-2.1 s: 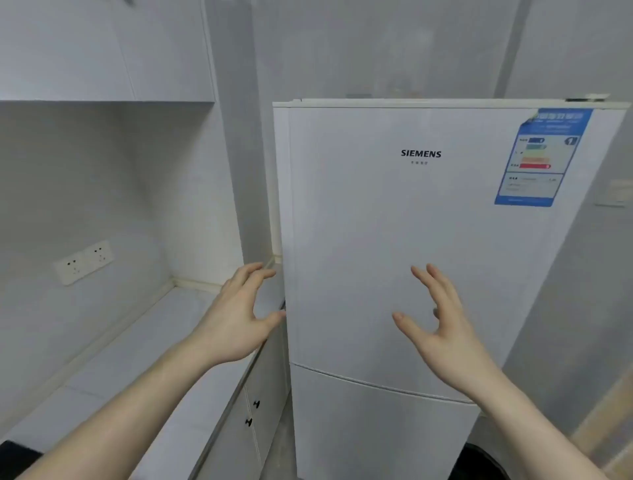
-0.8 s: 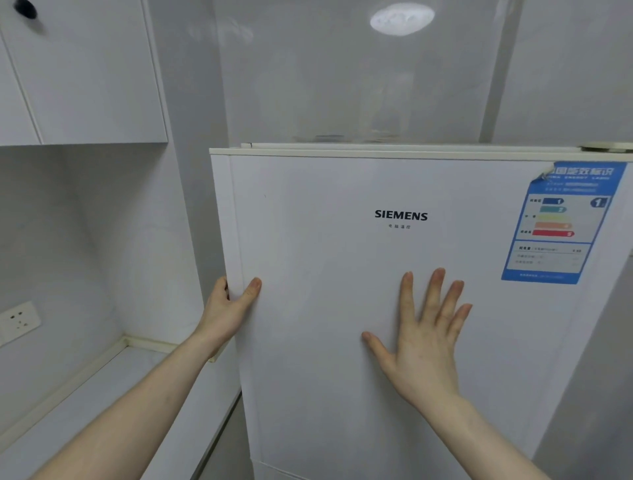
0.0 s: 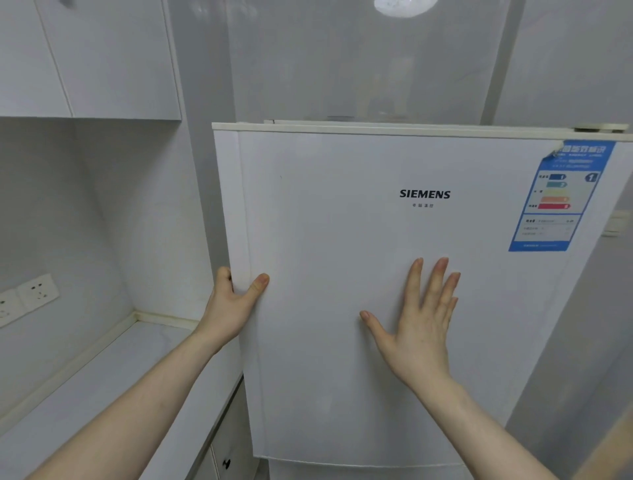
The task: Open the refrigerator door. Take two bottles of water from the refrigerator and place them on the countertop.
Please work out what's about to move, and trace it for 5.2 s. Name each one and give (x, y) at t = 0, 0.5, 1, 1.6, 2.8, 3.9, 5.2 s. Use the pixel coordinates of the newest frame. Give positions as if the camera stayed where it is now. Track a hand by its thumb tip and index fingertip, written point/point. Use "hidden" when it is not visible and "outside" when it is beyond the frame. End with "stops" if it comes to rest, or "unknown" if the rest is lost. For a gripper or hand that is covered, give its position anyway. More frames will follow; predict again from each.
white upper refrigerator door: (405, 292) (375, 336) outside outside outside stops
left hand: (265, 274)/(247, 276) (246, 340)/(228, 335) outside outside outside outside outside
right hand: (365, 309)/(425, 261) (337, 382)/(382, 319) outside/(322, 471) unknown

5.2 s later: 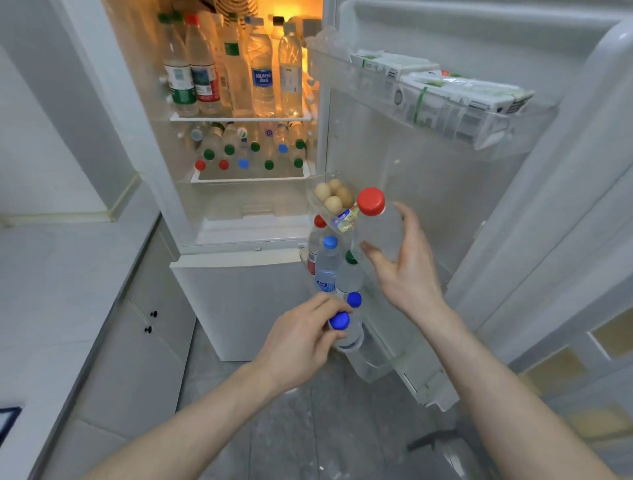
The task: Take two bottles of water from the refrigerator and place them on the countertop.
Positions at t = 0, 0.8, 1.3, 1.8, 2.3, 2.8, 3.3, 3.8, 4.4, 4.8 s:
clear unlabeled bottle with red cap: (377, 233) (77, 383) outside hidden hidden hidden hidden hidden hidden hidden
small bottle with dark blue cap and label: (346, 333) outside outside hidden hidden hidden hidden hidden hidden hidden
left hand: (340, 327)/(349, 313) outside outside unknown
right hand: (367, 244)/(387, 207) (58, 434)/(55, 372) outside unknown

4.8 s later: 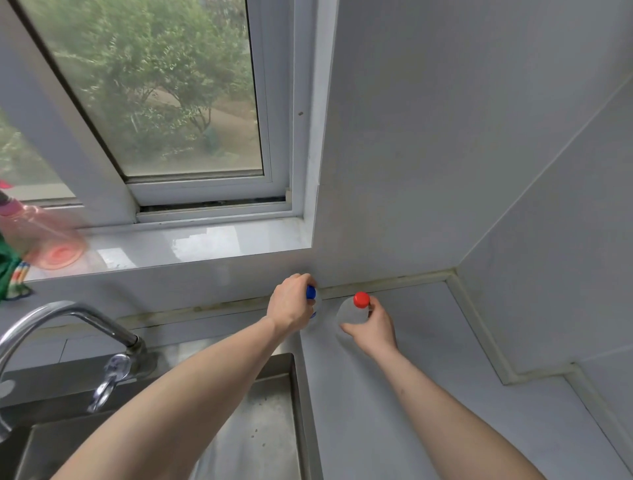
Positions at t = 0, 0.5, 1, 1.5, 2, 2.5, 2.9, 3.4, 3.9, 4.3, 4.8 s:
clear unlabeled bottle with red cap: (353, 314) (340, 298) (338, 298) (336, 300) (336, 300) (336, 300) hidden hidden hidden hidden hidden
left hand: (306, 299)/(313, 289) (311, 293)/(316, 281) (298, 314)/(308, 293) (276, 469)/(280, 435) outside outside outside unknown
right hand: (341, 326)/(356, 304) (331, 309)/(346, 288) (335, 314)/(355, 285) (344, 476)/(351, 423) outside outside unknown

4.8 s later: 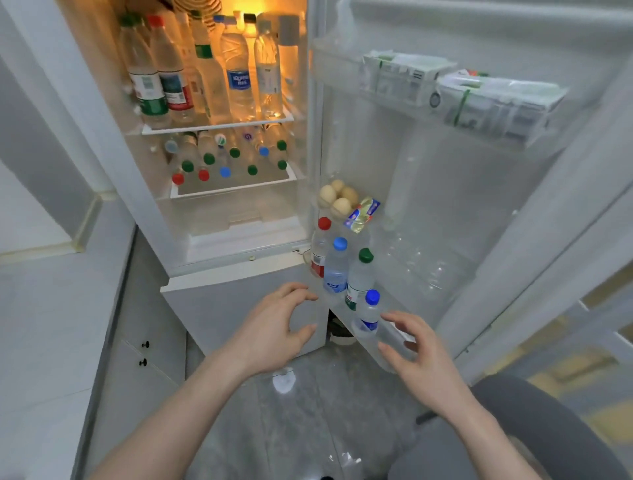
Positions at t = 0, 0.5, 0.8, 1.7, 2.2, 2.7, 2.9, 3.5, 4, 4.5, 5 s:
small bottle with dark blue cap and label: (368, 313) (368, 313) (368, 313) (371, 316) (379, 312) (383, 309) (382, 307) (288, 397) outside outside hidden
water bottle with green cap and label: (359, 280) (359, 280) (362, 280) (361, 285) (362, 290) (365, 290) (343, 308) outside outside hidden hidden
left hand: (315, 323)/(318, 294) (362, 280)/(373, 244) (358, 263)/(372, 249) (360, 264)/(372, 249) (364, 282)/(364, 266) (364, 292)/(360, 273) (342, 306)/(336, 284) outside outside unknown
right hand: (382, 345)/(380, 318) (390, 329)/(387, 305) (387, 338)/(387, 308) (364, 320)/(375, 298) (372, 316)/(383, 295) (376, 315)/(387, 289) (377, 315)/(386, 289) (277, 426)/(271, 385) outside unknown

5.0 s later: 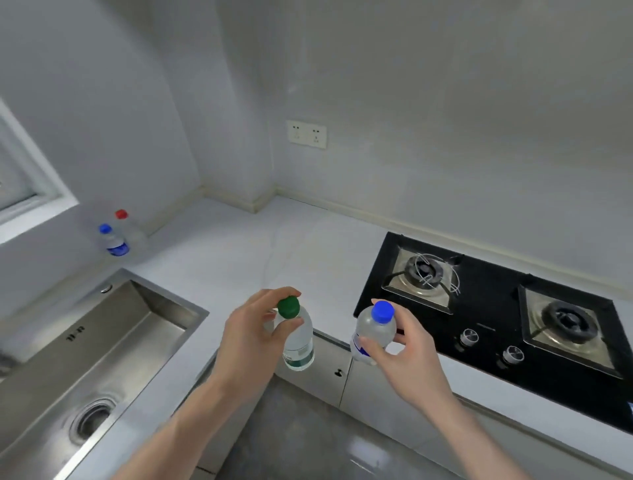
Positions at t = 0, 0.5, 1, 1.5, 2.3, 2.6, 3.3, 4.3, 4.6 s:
small bottle with dark blue cap and label: (373, 332) (261, 284) (219, 235) (191, 221) (172, 204) (175, 204) (163, 205) stops
water bottle with green cap and label: (295, 335) (181, 302) (161, 259) (154, 241) (152, 220) (151, 215) (145, 208) stops
left hand: (297, 319)/(302, 295) (177, 283)/(175, 261) (158, 244)/(151, 229) (151, 219)/(143, 209) (145, 203)/(140, 196) (143, 200)/(138, 192) (134, 193)/(130, 189) (102, 250)/(102, 241) (114, 262)/(110, 250)
right hand: (361, 338)/(373, 304) (250, 287)/(258, 260) (211, 240)/(212, 221) (185, 227)/(184, 211) (167, 210)/(165, 196) (171, 209)/(168, 195) (156, 208)/(157, 198) (155, 218)/(149, 205) (154, 236)/(140, 228)

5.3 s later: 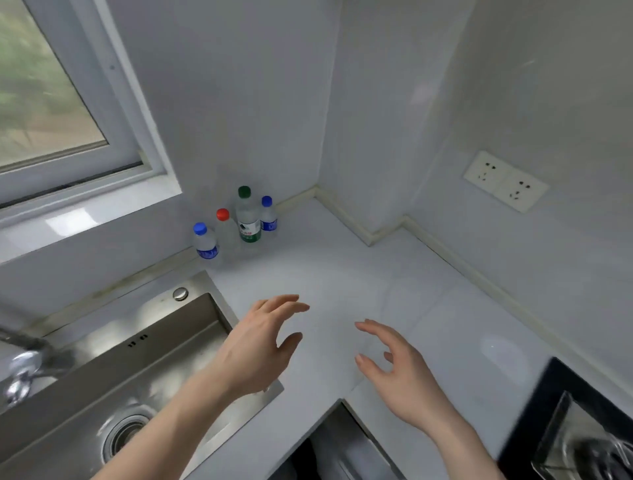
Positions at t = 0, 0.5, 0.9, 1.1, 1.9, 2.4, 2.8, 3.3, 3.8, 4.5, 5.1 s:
left hand: (299, 328)/(308, 301) (337, 461)/(362, 433) outside outside unknown
right hand: (361, 354)/(355, 323) outside outside outside unknown

